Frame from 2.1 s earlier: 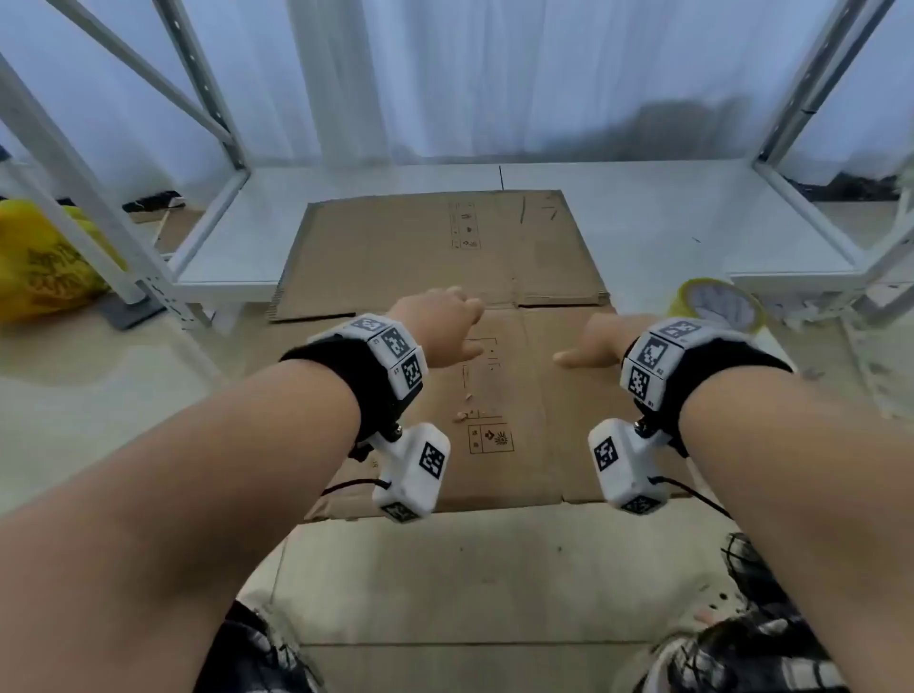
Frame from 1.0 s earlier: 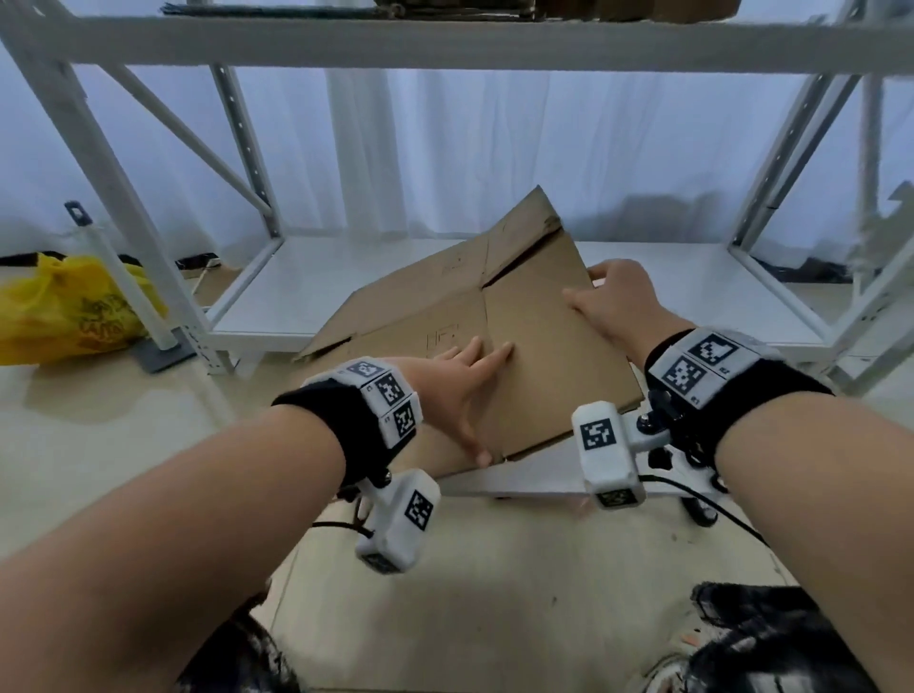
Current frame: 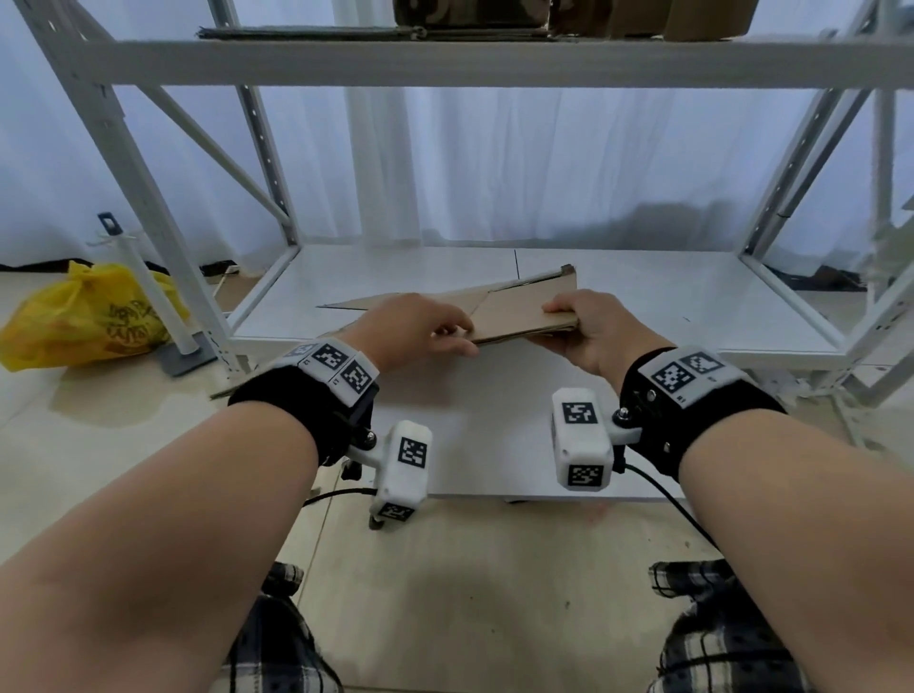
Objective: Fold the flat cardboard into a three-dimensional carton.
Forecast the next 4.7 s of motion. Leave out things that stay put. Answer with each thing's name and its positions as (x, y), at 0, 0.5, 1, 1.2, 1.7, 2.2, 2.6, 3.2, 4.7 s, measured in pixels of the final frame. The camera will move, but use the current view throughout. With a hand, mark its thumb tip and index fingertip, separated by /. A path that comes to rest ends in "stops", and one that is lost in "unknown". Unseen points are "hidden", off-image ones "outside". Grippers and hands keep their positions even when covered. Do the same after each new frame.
brown cardboard carton: (457, 307) (461, 310) (451, 312) (464, 311) (480, 285) (477, 90) (484, 88) (499, 118) (489, 231)
left hand: (476, 347)/(472, 328) (479, 341)/(475, 338) (482, 343)/(495, 319) (466, 351)/(487, 337) (455, 275)/(449, 283) outside outside outside (397, 139)/(375, 107)
right hand: (541, 314)/(543, 302) (548, 316)/(548, 307) (558, 324)/(553, 313) (555, 323)/(552, 305) (543, 302)/(546, 292) outside outside outside outside

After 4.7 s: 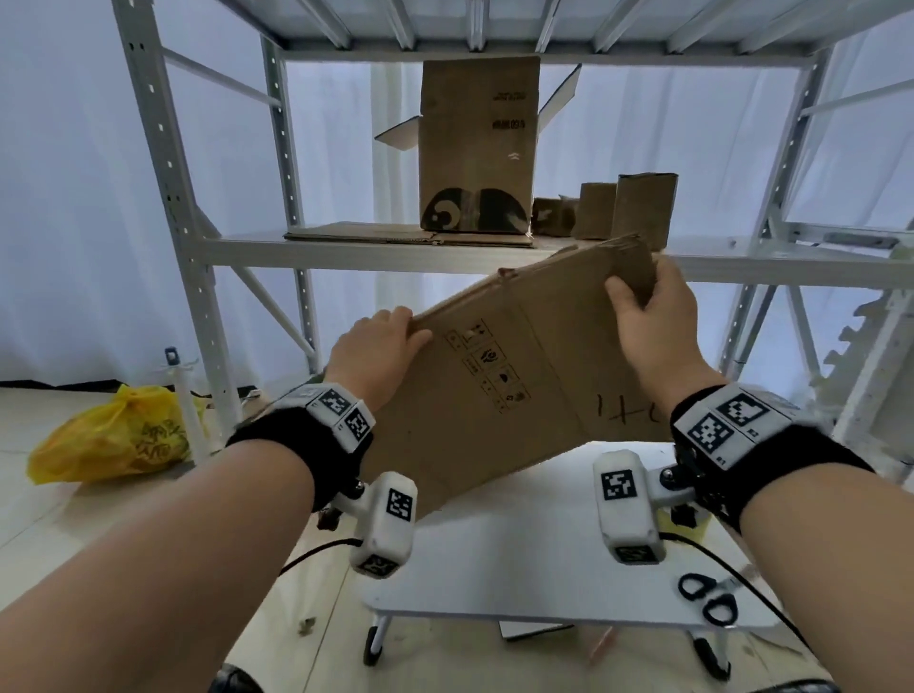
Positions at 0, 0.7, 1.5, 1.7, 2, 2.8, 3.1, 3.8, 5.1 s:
brown cardboard carton: (486, 386) (476, 363) (471, 388) (494, 396) (488, 389) (487, 403) (491, 407) (547, 387) (454, 338)
left hand: (427, 327)/(413, 306) (455, 329)/(445, 326) (374, 346)/(378, 351) (417, 348)/(440, 338) (398, 348)/(440, 324) (427, 357)/(421, 369) (421, 364)/(415, 365) (459, 349)/(435, 367) (444, 214)/(434, 238)
right hand: (611, 273)/(618, 267) (582, 301)/(614, 286) (521, 354)/(533, 350) (489, 347)/(489, 353) (492, 338)/(493, 348) (486, 364)/(485, 369) (488, 375)/(489, 386) (465, 333)/(539, 312) (531, 195)/(552, 151)

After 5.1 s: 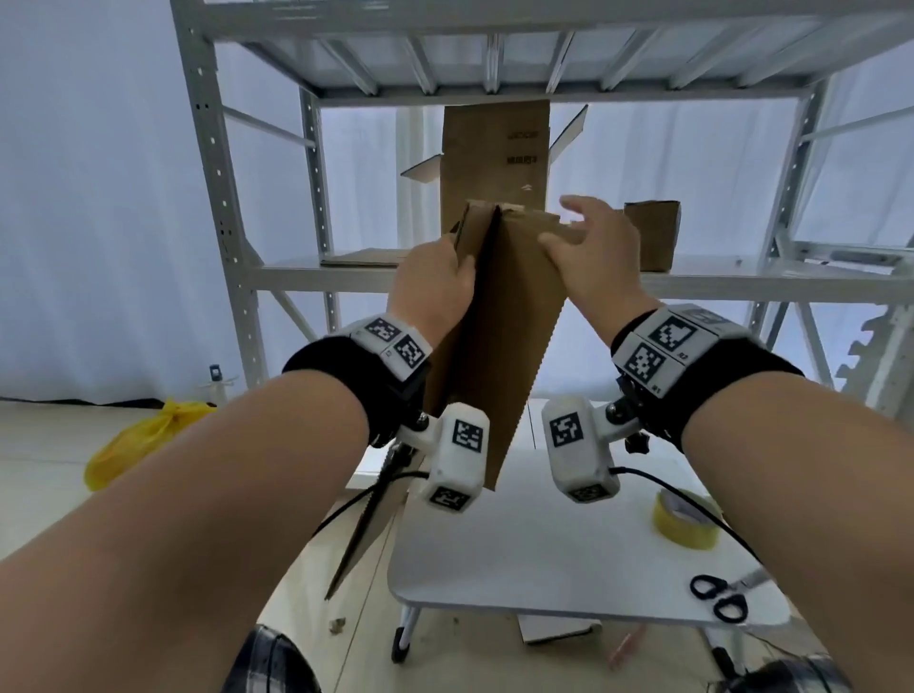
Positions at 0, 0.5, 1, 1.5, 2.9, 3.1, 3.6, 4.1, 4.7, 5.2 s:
brown cardboard carton: (478, 350) (485, 335) (486, 422) (478, 438) (503, 429) (499, 422) (502, 422) (491, 429) (474, 428) (449, 417)
left hand: (470, 249)/(461, 267) (466, 185)/(462, 185) (475, 305)/(509, 272) (446, 376)/(479, 347) (508, 367)/(511, 351) (515, 362)/(517, 345) (511, 369)/(514, 348) (399, 381)/(401, 342) (368, 384)/(366, 382) (355, 315)/(353, 302)
right hand: (541, 232)/(559, 196) (541, 185)/(554, 198) (562, 306)/(572, 287) (564, 377)/(562, 373) (595, 376)/(581, 370) (578, 378)/(562, 362) (588, 383)/(560, 359) (586, 382)/(558, 358) (578, 384)/(558, 359) (542, 407)/(555, 380)

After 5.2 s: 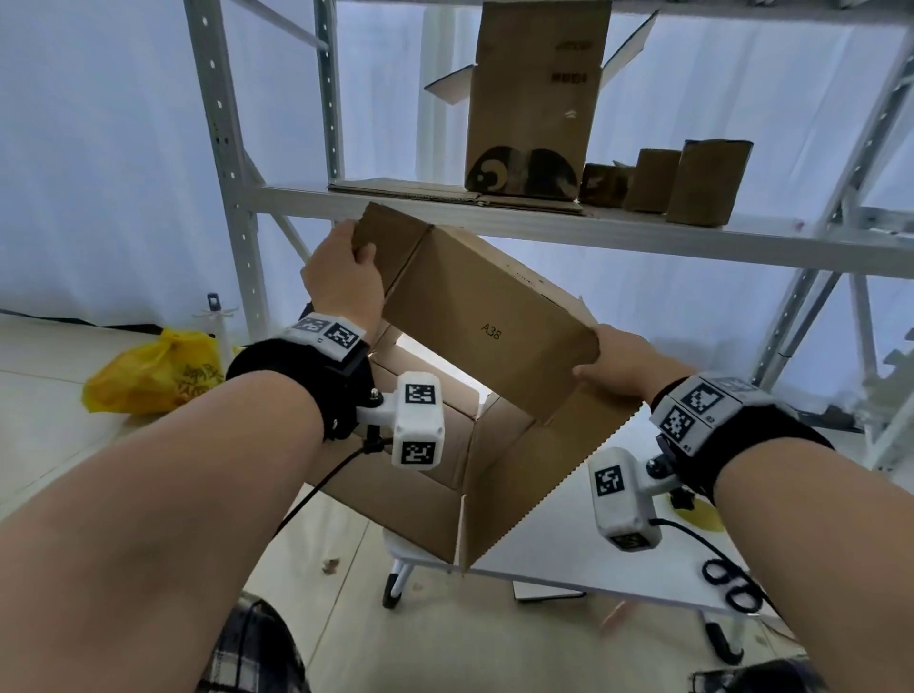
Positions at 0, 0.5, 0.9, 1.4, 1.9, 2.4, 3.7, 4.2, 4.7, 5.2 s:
brown cardboard carton: (464, 372) (463, 402) (469, 411) (477, 403) (483, 388) (494, 375) (487, 396) (491, 389) (490, 383) (496, 382)
left hand: (363, 242)/(361, 227) (511, 257)/(521, 248) (475, 280)/(451, 230) (393, 364)/(336, 330) (477, 380)/(420, 338) (488, 368)/(426, 339) (417, 310)/(385, 293) (402, 343)/(375, 338) (394, 339)/(410, 355) (408, 349)/(391, 345)
right hand: (570, 369)/(588, 340) (541, 326)/(563, 280) (550, 335)/(558, 325) (567, 351)/(587, 360) (544, 342)/(554, 353) (541, 314)/(541, 319) (532, 362)/(531, 361) (560, 378)/(536, 353) (562, 375)/(546, 353) (557, 350)/(538, 355)

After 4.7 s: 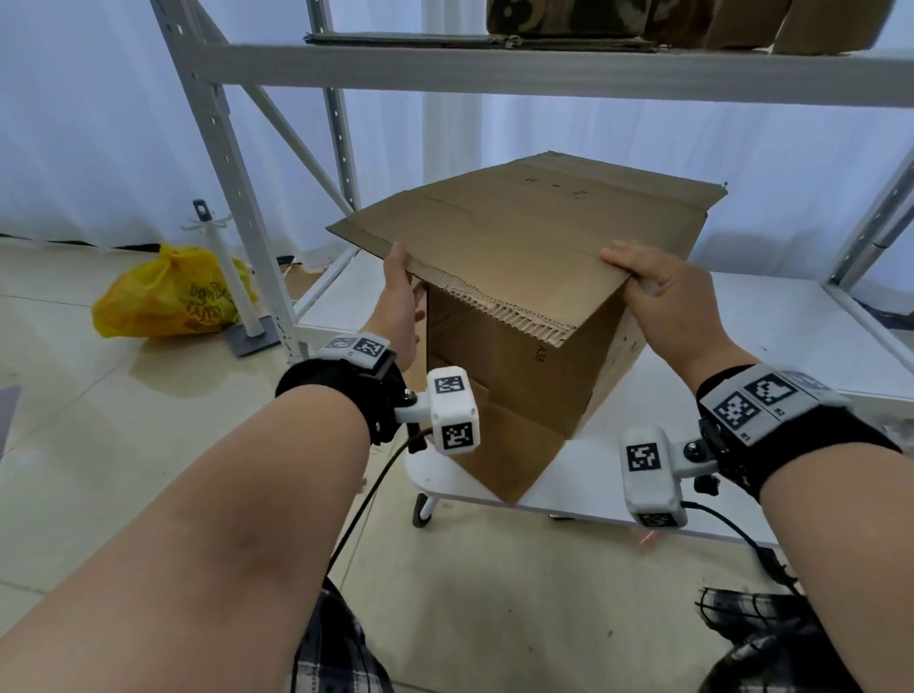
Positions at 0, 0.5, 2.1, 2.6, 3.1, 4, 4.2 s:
brown cardboard carton: (526, 293) (534, 292) (549, 289) (531, 280) (525, 288) (548, 290) (542, 290)
left hand: (399, 241)/(423, 262) (417, 253)/(398, 250) (464, 253)/(471, 280) (433, 321)/(400, 305) (444, 350)/(439, 328) unknown
right hand: (623, 280)/(602, 250) (623, 243)/(593, 253) (580, 259)/(599, 233) (522, 252)/(555, 223) (523, 278)/(562, 219) (561, 287)/(582, 240) (558, 292)/(582, 248)

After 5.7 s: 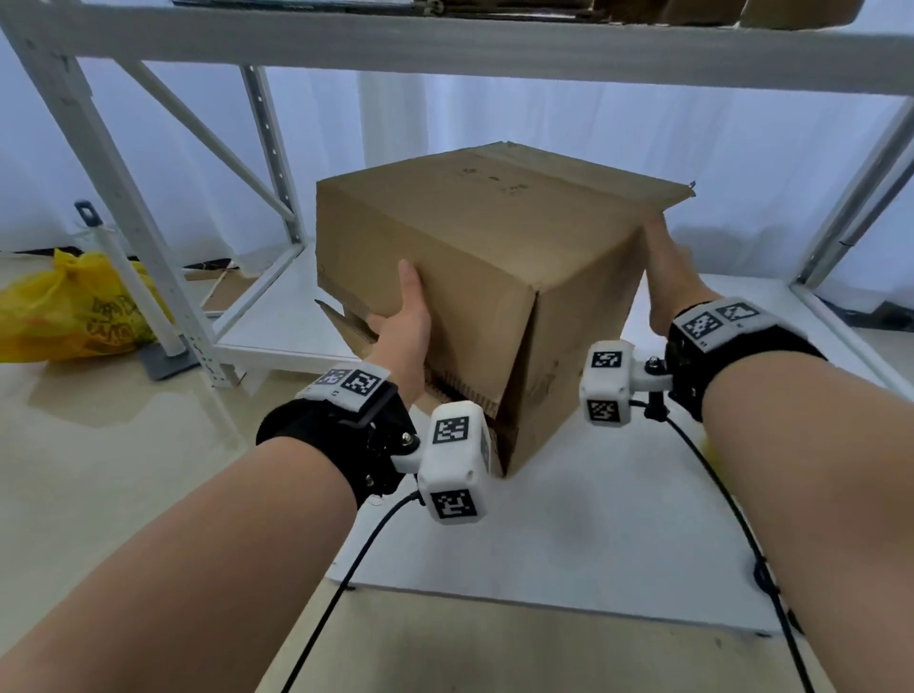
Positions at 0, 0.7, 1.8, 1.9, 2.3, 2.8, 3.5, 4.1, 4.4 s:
brown cardboard carton: (486, 293) (454, 323) (436, 353) (432, 353) (423, 363) (414, 367) (365, 376) (384, 338) (387, 333)
left hand: (407, 250)/(376, 311) (308, 246)/(381, 297) (512, 369)/(510, 288) (511, 368)/(511, 294) (494, 378)/(502, 306) (491, 393)/(482, 311) (441, 327)/(402, 285) (409, 297)/(414, 288) (413, 276)/(393, 246)
right hand: (638, 195)/(661, 241) (546, 246)/(578, 273) (588, 352)/(583, 354) (593, 308)/(596, 309) (570, 266)/(563, 308) (521, 318)/(540, 294) (488, 372)/(461, 362) (476, 246)/(506, 223) (444, 230)/(475, 216)

